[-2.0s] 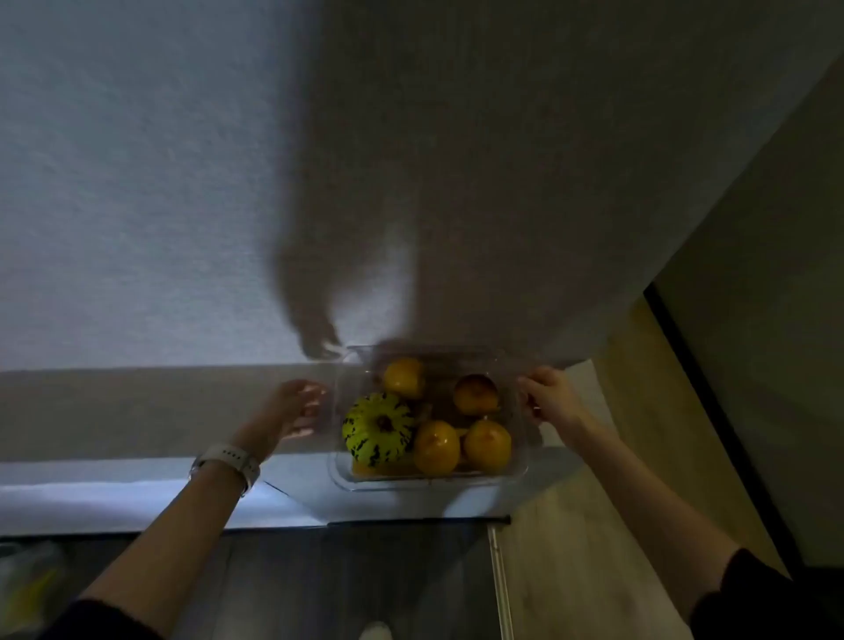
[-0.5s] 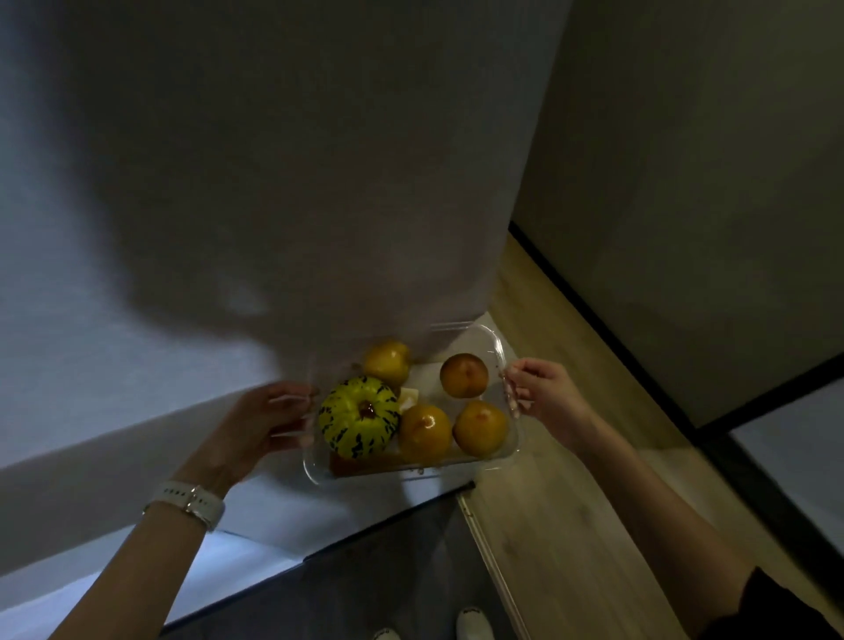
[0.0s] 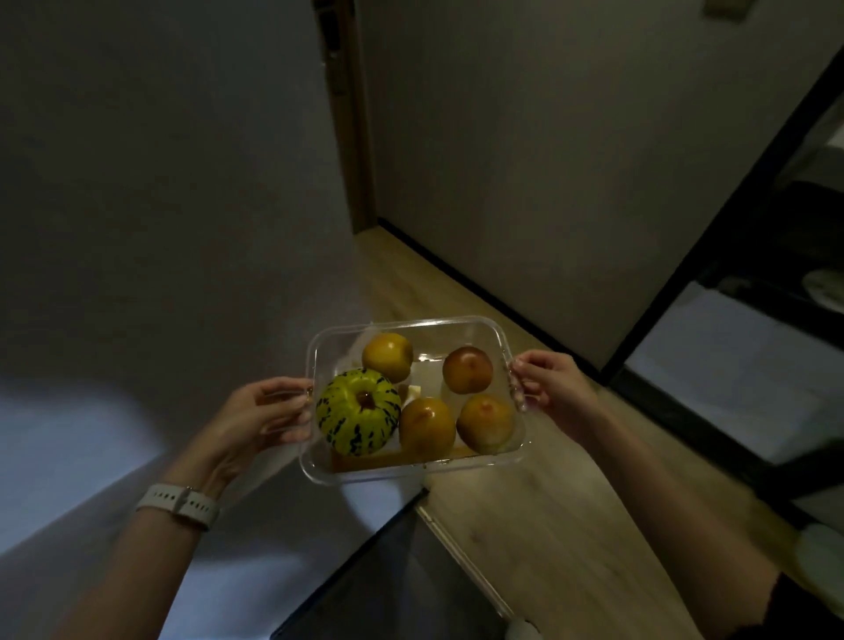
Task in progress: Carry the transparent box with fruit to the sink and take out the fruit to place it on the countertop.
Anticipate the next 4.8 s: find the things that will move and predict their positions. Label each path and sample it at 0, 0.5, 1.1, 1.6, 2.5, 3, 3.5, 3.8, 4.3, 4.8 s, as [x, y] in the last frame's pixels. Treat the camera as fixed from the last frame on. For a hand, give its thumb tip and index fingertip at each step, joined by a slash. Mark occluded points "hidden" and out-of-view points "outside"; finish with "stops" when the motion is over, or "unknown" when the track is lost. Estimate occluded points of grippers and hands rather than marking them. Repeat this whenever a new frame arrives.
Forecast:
transparent plastic box: [414, 400] [606, 380] [784, 361] outside outside outside outside outside outside outside
green striped melon: [359, 412] [556, 379] [740, 340] [803, 256] outside outside outside outside outside outside
yellow round fruit: [388, 356] [585, 333] [777, 313] [843, 238] outside outside outside outside outside outside
reddish round fruit: [467, 369] [666, 362] outside outside outside outside outside outside outside outside
orange round fruit: [426, 428] [616, 410] [788, 388] [841, 301] outside outside outside outside outside outside
orange round fruit: [485, 422] [675, 421] outside outside outside outside outside outside outside outside
left hand: [305, 407]/[313, 389] [501, 366]/[505, 352] [691, 315]/[690, 309] [767, 231]/[767, 233] outside outside outside outside outside outside
right hand: [511, 367]/[504, 374] [726, 365]/[716, 373] outside outside outside outside outside outside outside outside

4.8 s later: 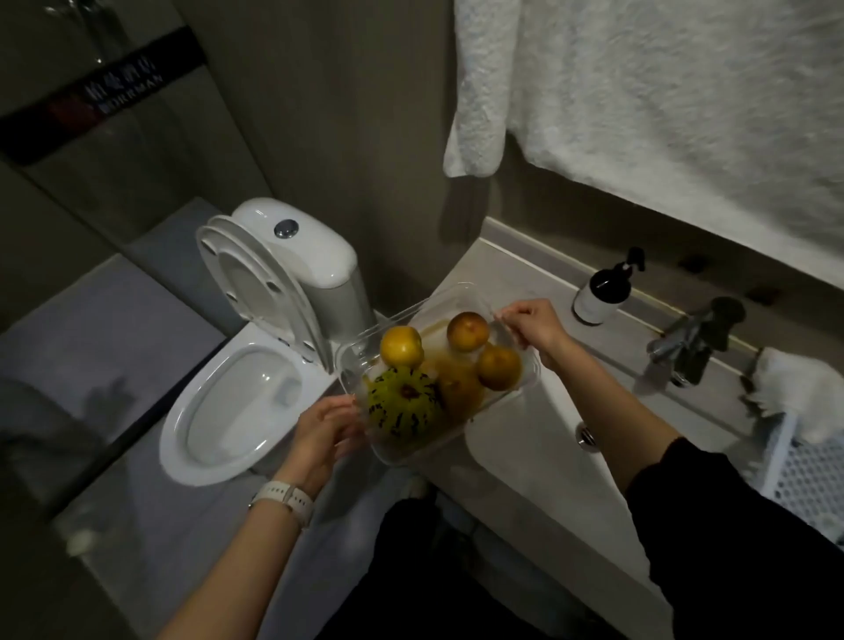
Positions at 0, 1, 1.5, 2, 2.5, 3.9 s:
reddish round fruit: [467, 331] [446, 321] [445, 320] [446, 317] [450, 321] [488, 252]
orange round fruit: [498, 367] [483, 340] [483, 340] [484, 340] [480, 344] [514, 263]
left hand: [359, 416]/[362, 406] [378, 432]/[377, 423] [351, 419]/[358, 416] [442, 330]/[437, 294] [459, 324]/[448, 303] [489, 264]/[476, 237]
right hand: [499, 315]/[499, 324] [477, 305]/[465, 302] [479, 304]/[473, 292] [480, 350]/[475, 313] [484, 358]/[479, 316] [499, 268]/[536, 252]

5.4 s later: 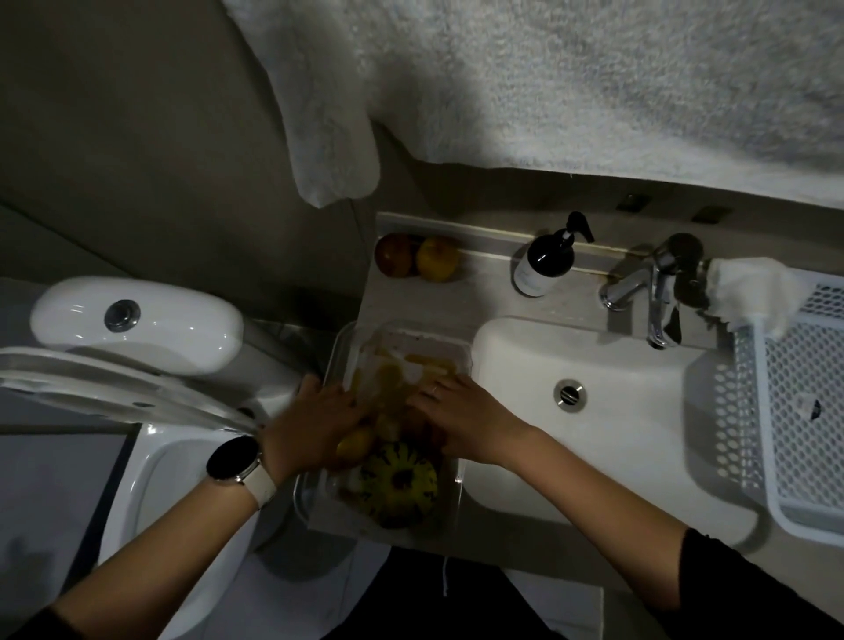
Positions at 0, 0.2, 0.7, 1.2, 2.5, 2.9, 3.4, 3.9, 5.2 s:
green striped melon: [400, 484] [400, 484] [400, 484] [400, 484] [404, 480] [404, 479] [407, 441] [504, 306] [510, 269]
yellow round fruit: [351, 442] [358, 430] [380, 284] [386, 292] stops
orange round fruit: [422, 426] [426, 416] [432, 297] stops
dark soap pump bottle: [546, 261] [546, 261] [546, 261] [546, 261] [546, 260] [547, 258] [547, 256] [582, 258] [582, 262]
left hand: [363, 453]/[379, 413] [371, 440]/[376, 402] [400, 304]/[374, 265] [411, 308]/[383, 268] [404, 525]/[417, 435] [412, 529]/[415, 433] [427, 479]/[415, 399] [536, 332]/[499, 266] [540, 273]/[501, 222]
right hand: [435, 443]/[406, 395] [432, 444]/[409, 384] [412, 324]/[431, 274] [409, 319]/[435, 278] [508, 301]/[527, 289] [526, 292]/[545, 282] [526, 265]/[568, 242] [564, 268]/[594, 246] [527, 298]/[541, 263]

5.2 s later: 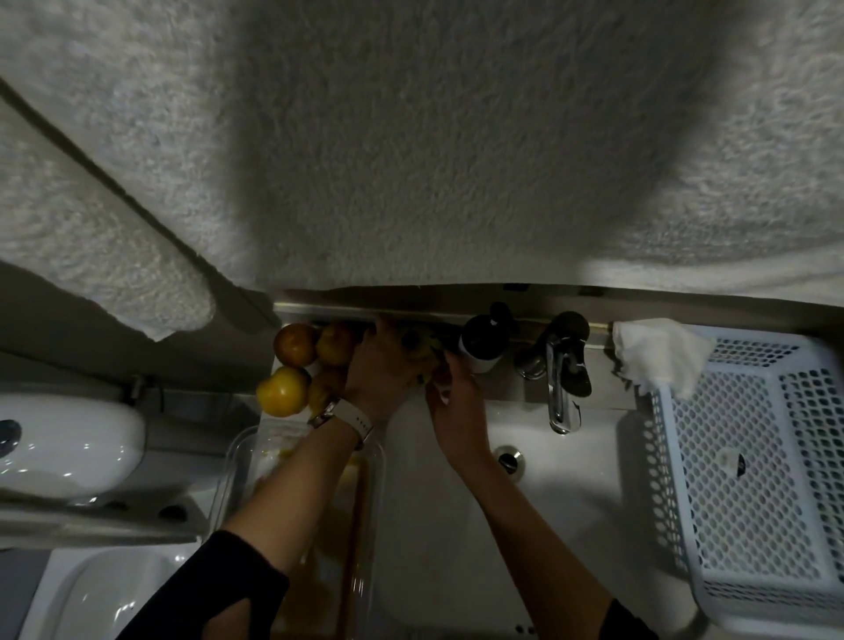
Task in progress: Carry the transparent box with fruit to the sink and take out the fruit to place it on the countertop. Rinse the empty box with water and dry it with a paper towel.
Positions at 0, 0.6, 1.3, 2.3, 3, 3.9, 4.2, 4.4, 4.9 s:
transparent plastic box: [310, 541] [310, 541] [301, 538] [458, 544] [522, 495] [497, 481] [501, 484] stops
chrome faucet lever: [563, 359] [563, 359] [563, 359] [563, 359] [563, 359] [563, 359] [561, 355] [562, 350] [559, 342]
left hand: [438, 359]/[397, 306] [361, 398]/[351, 356] [223, 548]/[223, 531] [390, 526]/[400, 494] [460, 514]/[453, 500] [430, 485]/[435, 467] [435, 483]/[439, 465] stops
right hand: [430, 384]/[442, 345] [411, 426]/[425, 399] [360, 517]/[370, 501] [545, 565]/[547, 541] [590, 559]/[616, 524] [600, 445]/[632, 397] [564, 391]/[567, 355] [567, 384]/[572, 356] [594, 413]/[605, 377]

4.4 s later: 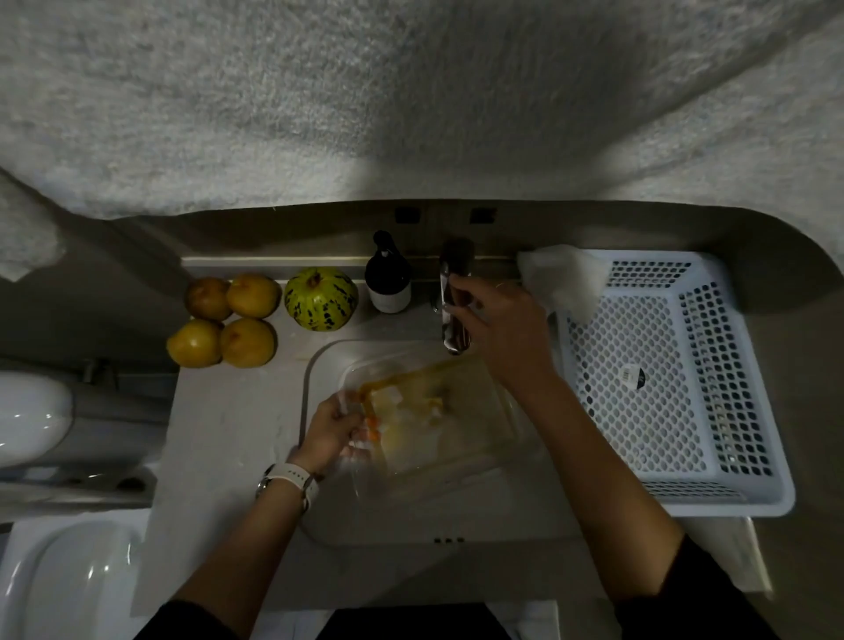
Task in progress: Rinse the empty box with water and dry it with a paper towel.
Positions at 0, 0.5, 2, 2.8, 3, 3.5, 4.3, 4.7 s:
transparent plastic box: [433, 420] [432, 422] [435, 435] [427, 414] [432, 410] [425, 405] [424, 413] [407, 442]
left hand: [357, 422]/[365, 403] [359, 422]/[364, 408] [353, 392]/[383, 429] [349, 382]/[353, 367] [359, 370]/[358, 354] [342, 375]/[337, 351] [357, 390]/[361, 397] [326, 409]/[332, 418]
right hand: [449, 304]/[455, 277] [482, 332]/[494, 299] [525, 415]/[526, 387] [502, 428]/[508, 391] [481, 416]/[478, 405] [496, 419]/[496, 407] [506, 400]/[510, 375] [486, 337]/[481, 283]

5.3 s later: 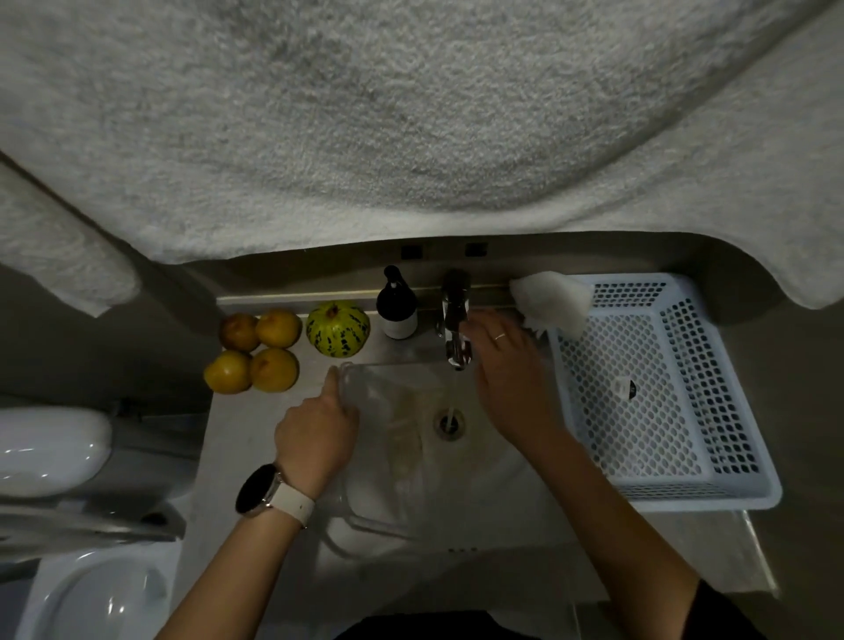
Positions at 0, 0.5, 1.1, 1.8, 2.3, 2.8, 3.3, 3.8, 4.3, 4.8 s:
transparent plastic box: [402, 446] [399, 454] [343, 423] [344, 387] [355, 388] [351, 388] [328, 411] [356, 462] [364, 457] [373, 419]
left hand: [353, 395]/[332, 351] [352, 428]/[371, 369] [258, 369]/[260, 358] [231, 382]/[229, 356] [245, 389]/[248, 359] [243, 393]/[243, 360] [215, 409]/[222, 376] [254, 434]/[259, 394] [268, 435]/[270, 389] [264, 413]/[260, 371]
right hand: [484, 357]/[467, 327] [484, 362]/[466, 325] [461, 323]/[443, 299] [385, 278]/[396, 272] [381, 268]/[401, 277] [386, 271]/[406, 269] [399, 272]/[407, 276] [426, 427]/[417, 404] [377, 447]/[378, 391] [387, 400]/[413, 337]

